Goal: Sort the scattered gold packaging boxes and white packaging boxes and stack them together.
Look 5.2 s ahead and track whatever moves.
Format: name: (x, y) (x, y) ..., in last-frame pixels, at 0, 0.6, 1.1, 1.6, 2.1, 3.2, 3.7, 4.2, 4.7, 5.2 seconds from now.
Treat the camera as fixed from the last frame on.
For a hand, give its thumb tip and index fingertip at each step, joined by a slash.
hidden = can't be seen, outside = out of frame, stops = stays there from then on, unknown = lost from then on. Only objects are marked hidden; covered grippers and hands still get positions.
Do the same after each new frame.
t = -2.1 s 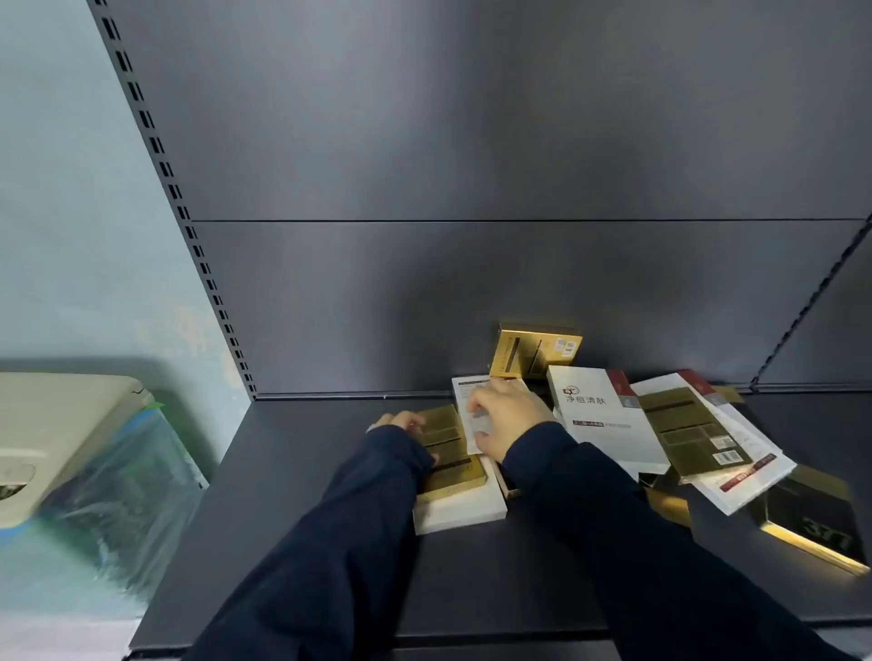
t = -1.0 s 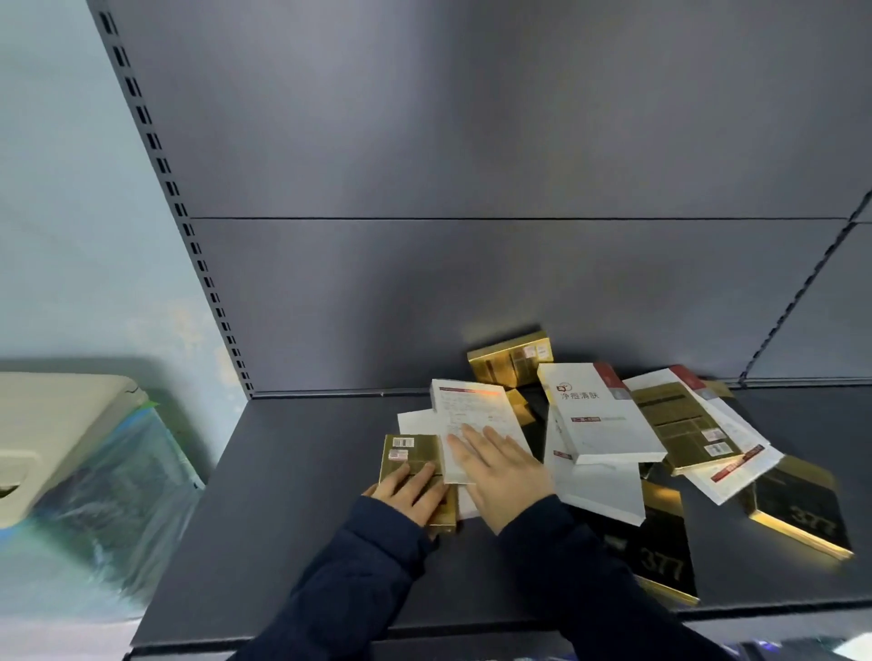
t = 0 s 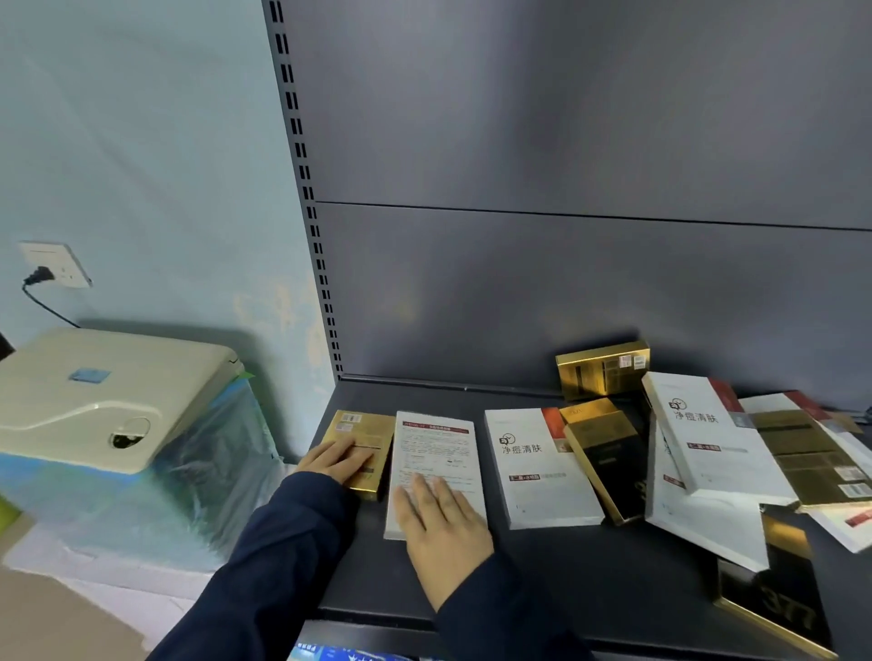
gold 377 box: (354, 451) (416, 453) (447, 490) stops
gold 377 box: (602, 369) (602, 369) (602, 369) (608, 374) (520, 368) (438, 397) (445, 406) stops
gold 377 box: (609, 457) (609, 457) (609, 457) (607, 418) (570, 403) (440, 432) (458, 447) (431, 453) (458, 435) (436, 446)
gold 377 box: hidden hidden hidden hidden (623, 437) (623, 437) (623, 437) (623, 437) (612, 441) (549, 410)
white box with red trim: (436, 473) (693, 389) (782, 439) stops
white box with red trim: (542, 466) (542, 466) (542, 466) (542, 466) (542, 466) (542, 466) (560, 460) (575, 465) stops
left hand: (360, 478)/(359, 427) (409, 498)/(428, 471) (488, 457)/(496, 430) (587, 379)/(573, 356) (518, 362)/(498, 360) (444, 421)/(419, 435) (448, 435)/(429, 435) (422, 439)/(398, 443) (463, 427)/(430, 386) (540, 401)/(519, 390)
right hand: (412, 552)/(399, 507) (659, 445)/(658, 390) (639, 429)/(661, 394) (573, 441)/(622, 409) (538, 428)/(585, 371) (442, 431)/(478, 395) (510, 422)/(527, 433) (496, 409)/(513, 402) (633, 488)/(584, 386) (543, 463)/(518, 355)

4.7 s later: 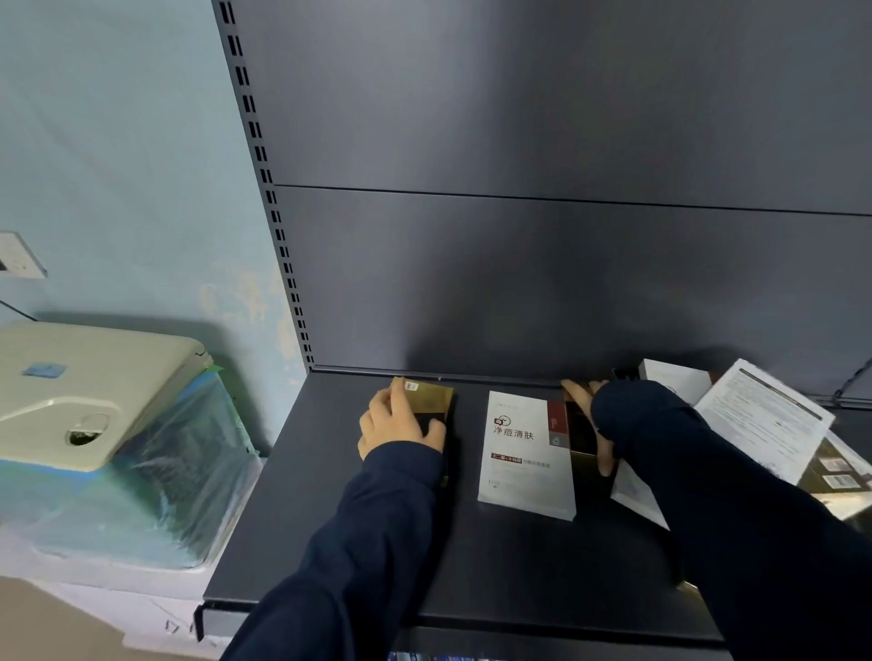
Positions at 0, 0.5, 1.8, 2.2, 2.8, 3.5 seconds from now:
gold 377 box: (425, 425) (403, 437) hidden hidden hidden hidden
gold 377 box: (582, 428) (513, 398) (459, 441) stops
gold 377 box: (831, 470) (831, 470) (831, 470) (681, 425) (650, 420) (507, 363)
white box with red trim: (760, 423) (760, 423) (644, 405) (560, 397) (573, 396) (615, 418)
white box with red trim: (676, 383) (676, 383) (612, 389) (525, 387) (535, 384) hidden
white box with red trim: (638, 491) (638, 491) (638, 491) (589, 487) (604, 495) hidden
left hand: (431, 417)/(398, 376) (508, 389)/(489, 379) (620, 424)/(567, 403) (526, 428)/(495, 388) (573, 451)/(553, 393) (421, 409)/(457, 420)
right hand: (603, 475)/(558, 374) (511, 452)/(487, 343) (674, 421)/(694, 427) (646, 414)/(652, 407) (615, 417)/(639, 418) (499, 358)/(504, 369)

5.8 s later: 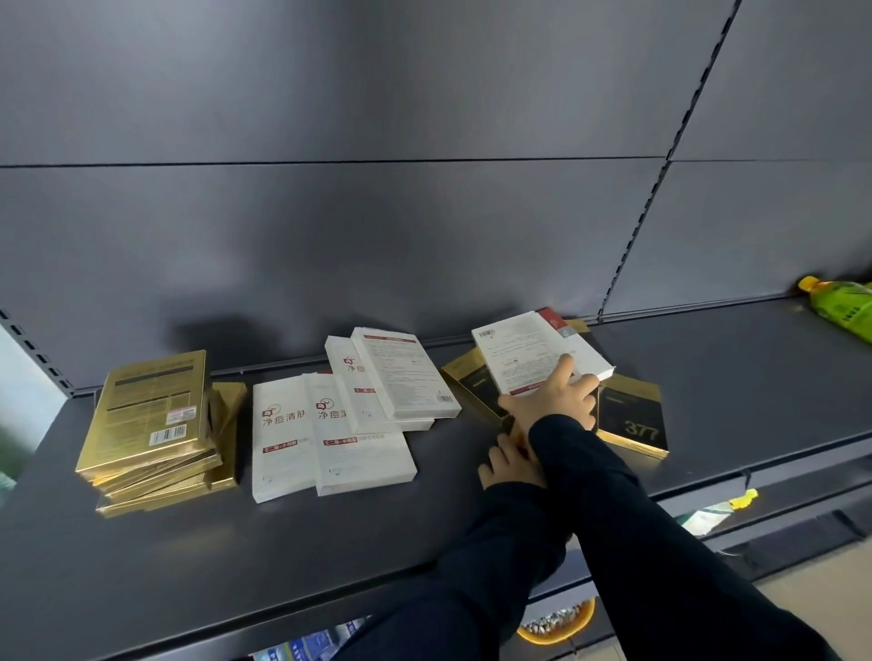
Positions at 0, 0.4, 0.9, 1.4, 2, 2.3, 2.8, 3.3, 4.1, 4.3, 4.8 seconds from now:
gold 377 box: (518, 439) (480, 377) (353, 335) (342, 349) (337, 365) (322, 378) stops
gold 377 box: (476, 383) (476, 383) (476, 383) (490, 392) (509, 405) (555, 346) (543, 329) (548, 295) (376, 345) (378, 342) (418, 316)
white box with red trim: (283, 436) (283, 436) (283, 436) (283, 436) (283, 436) (283, 436) (283, 436) (283, 436) (274, 423) (276, 420) (356, 421)
white box with red trim: (523, 354) (534, 352) (527, 348) (468, 384) (466, 443) (484, 499) (485, 461) (525, 404) (542, 374) stops
white box with red trim: (578, 350) (583, 348) (574, 333) (468, 323) (448, 343) (448, 343) (448, 343) (448, 343) (448, 343) (448, 343) hidden
left hand: (539, 466)/(513, 433) (513, 430)/(473, 359) (393, 359)/(346, 318) (384, 368)/(335, 334) (382, 383)/(332, 352) (461, 430)/(458, 366) (538, 496)/(533, 468) (558, 446)/(557, 456) (308, 466)/(253, 438) (303, 456)/(295, 429) (335, 412)/(329, 418)
right hand: (501, 393)/(565, 362) (538, 358)/(576, 374) (550, 347)/(559, 355) (533, 374)/(528, 374) (480, 393)/(492, 397) (538, 352)/(563, 357) (536, 331)/(559, 329) (542, 297)/(554, 296) (371, 334)/(368, 339) (367, 330)/(366, 339) (408, 306)/(420, 319)

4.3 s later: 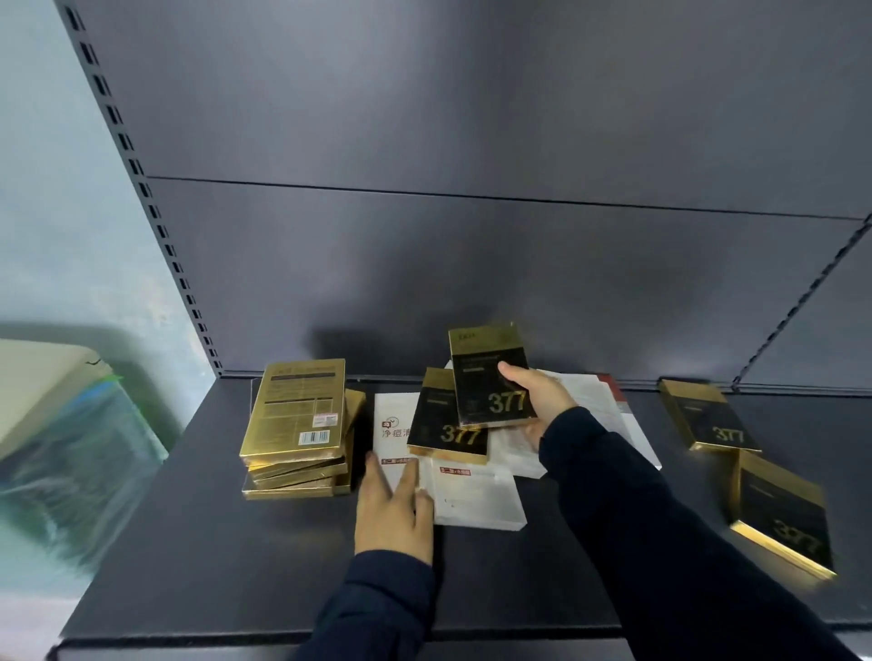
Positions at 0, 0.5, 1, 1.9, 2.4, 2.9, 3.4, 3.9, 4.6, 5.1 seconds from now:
gold 377 box: (447, 416) (447, 416) (471, 397) (282, 405) (282, 442) hidden hidden hidden hidden hidden
gold 377 box: (781, 512) (781, 512) (781, 512) (781, 512) (781, 512) (781, 512) (781, 512) (781, 512) (781, 512) (763, 538)
gold 377 box: (492, 375) (537, 356) (673, 401) (416, 367) (284, 385) (298, 394) stops
gold 377 box: (707, 416) (707, 416) (707, 416) (707, 416) (707, 416) (712, 415) (716, 415) (710, 411) (709, 387) (653, 413)
white box with red trim: (398, 439) (474, 458) (473, 435) stops
left hand: (419, 481)/(410, 450) (454, 442)/(449, 449) (514, 426)/(449, 397) (238, 364)/(228, 378) (212, 366)/(273, 378) (307, 257)/(359, 266) (658, 386)/(669, 404) (687, 371)/(674, 399) (696, 372)/(679, 395) (633, 404)/(628, 412)
right hand: (495, 365)/(490, 373) (541, 348)/(547, 361) (685, 403)/(676, 404) (447, 346)/(432, 378) (327, 333)/(346, 360) (713, 340)/(641, 369) (749, 401)/(745, 431) (716, 392)/(725, 408) (797, 375)/(748, 417) (742, 529)/(793, 524)

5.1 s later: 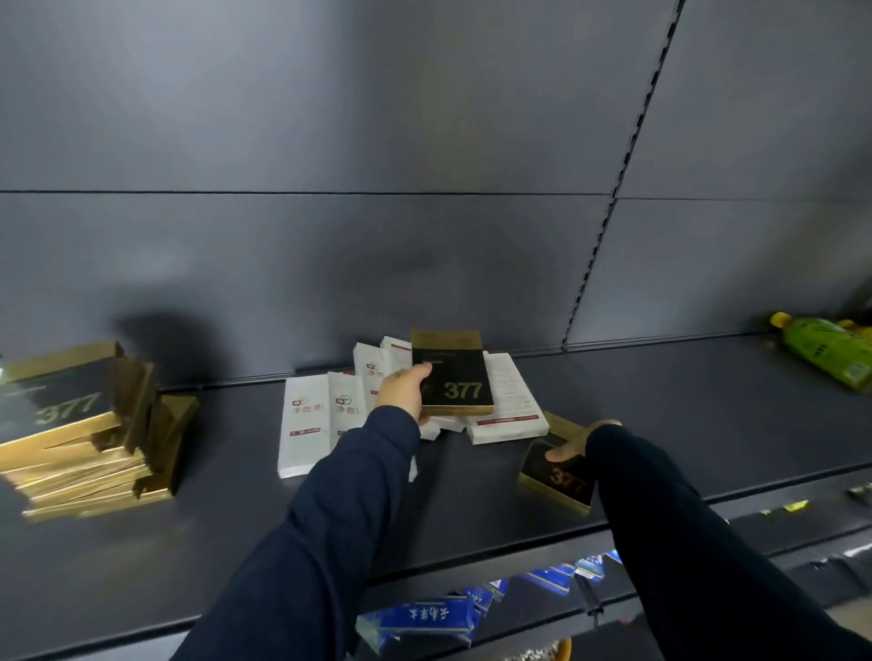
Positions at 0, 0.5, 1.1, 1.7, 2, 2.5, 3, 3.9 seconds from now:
gold 377 box: (560, 466) (543, 483) (465, 359) (320, 334) (196, 317) (92, 340) (58, 359) (27, 366)
gold 377 box: (451, 372) (406, 384) (399, 381) (245, 363) (2, 337) (32, 403) (26, 422) (26, 422)
white box with red trim: (399, 357) (399, 357) (399, 357) (399, 357) (399, 357) (399, 357) (399, 357) (423, 381)
white box with red trim: (347, 409) (347, 409) (347, 409) (347, 409) (347, 409) (347, 409) (347, 409) (371, 436)
left hand: (429, 366)/(430, 375) (388, 376)/(390, 387) (387, 377)/(388, 372) (222, 359)/(224, 349) outside outside/(9, 387) outside (353, 406)/(322, 385)
right hand: (543, 461)/(589, 451) (509, 515)/(570, 446) (447, 412)/(467, 313) (323, 340)/(355, 295) (201, 310)/(209, 297) (86, 319)/(109, 303) (86, 310)/(128, 318) (424, 376)/(431, 366)

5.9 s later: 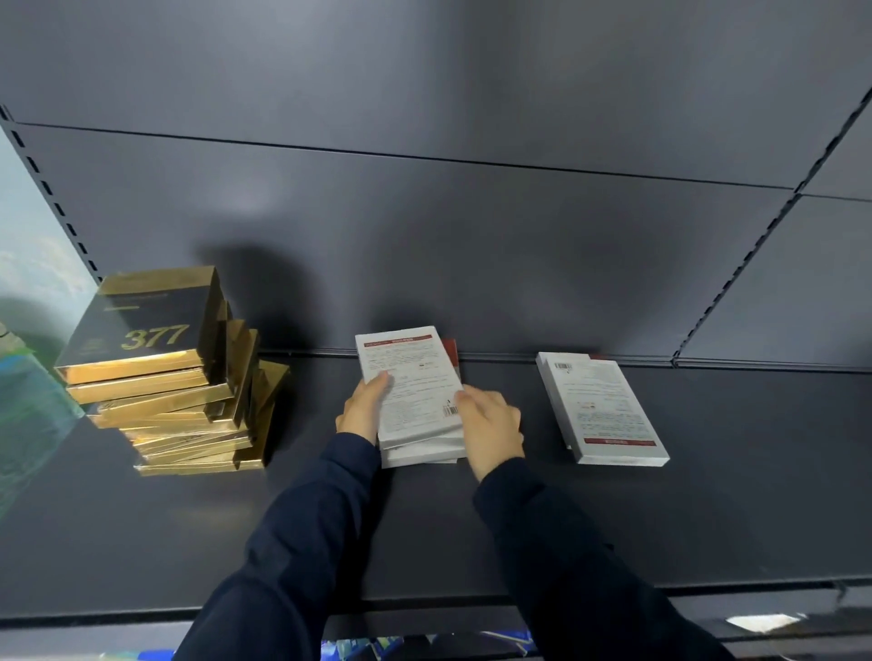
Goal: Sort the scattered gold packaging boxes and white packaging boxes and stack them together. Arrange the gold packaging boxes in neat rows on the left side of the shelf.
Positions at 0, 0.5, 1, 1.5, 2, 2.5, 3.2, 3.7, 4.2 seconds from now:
gold 377 box: (202, 466) (202, 466) (202, 466) (202, 466) (202, 466) (202, 466) (203, 468) (284, 498) (467, 529)
gold 377 box: (143, 322) (143, 322) (143, 322) (143, 322) (143, 322) (143, 322) (172, 319) (280, 342) (480, 372)
gold 377 box: (143, 386) (143, 386) (143, 386) (143, 386) (143, 386) (143, 386) (146, 383) (255, 416) (498, 451)
white box with red trim: (410, 384) (478, 387) (501, 390) (577, 418) (574, 369) hidden hidden hidden hidden
white box with red trim: (420, 461) (487, 467) (487, 467) (487, 467) (487, 467) hidden hidden hidden hidden
white box with red trim: (447, 368) (508, 360) (528, 360) (595, 476) hidden hidden hidden hidden hidden
white box with red trim: (422, 448) (489, 457) (489, 457) (489, 457) (489, 457) hidden hidden hidden hidden
white box with red trim: (604, 409) (593, 408) (575, 409) (672, 375) (607, 400) (630, 381) stops
white box with red trim: (553, 402) (553, 402) (594, 461) (699, 433) (655, 462) hidden hidden hidden hidden
left hand: (390, 369)/(381, 382) (466, 395)/(459, 372) (489, 400)/(481, 371) (567, 427)/(551, 400) (615, 387)/(584, 383) (387, 475)/(403, 478) (119, 313)/(174, 342) (234, 339)/(276, 373) (423, 352)/(424, 374)
right hand: (462, 394)/(443, 398) (571, 418)/(622, 396) (586, 383)/(595, 400) (695, 343)/(688, 365) (646, 368)/(629, 392) (453, 284)/(452, 308) (224, 310)/(251, 355) (313, 347)/(269, 406) (537, 347)/(517, 362)

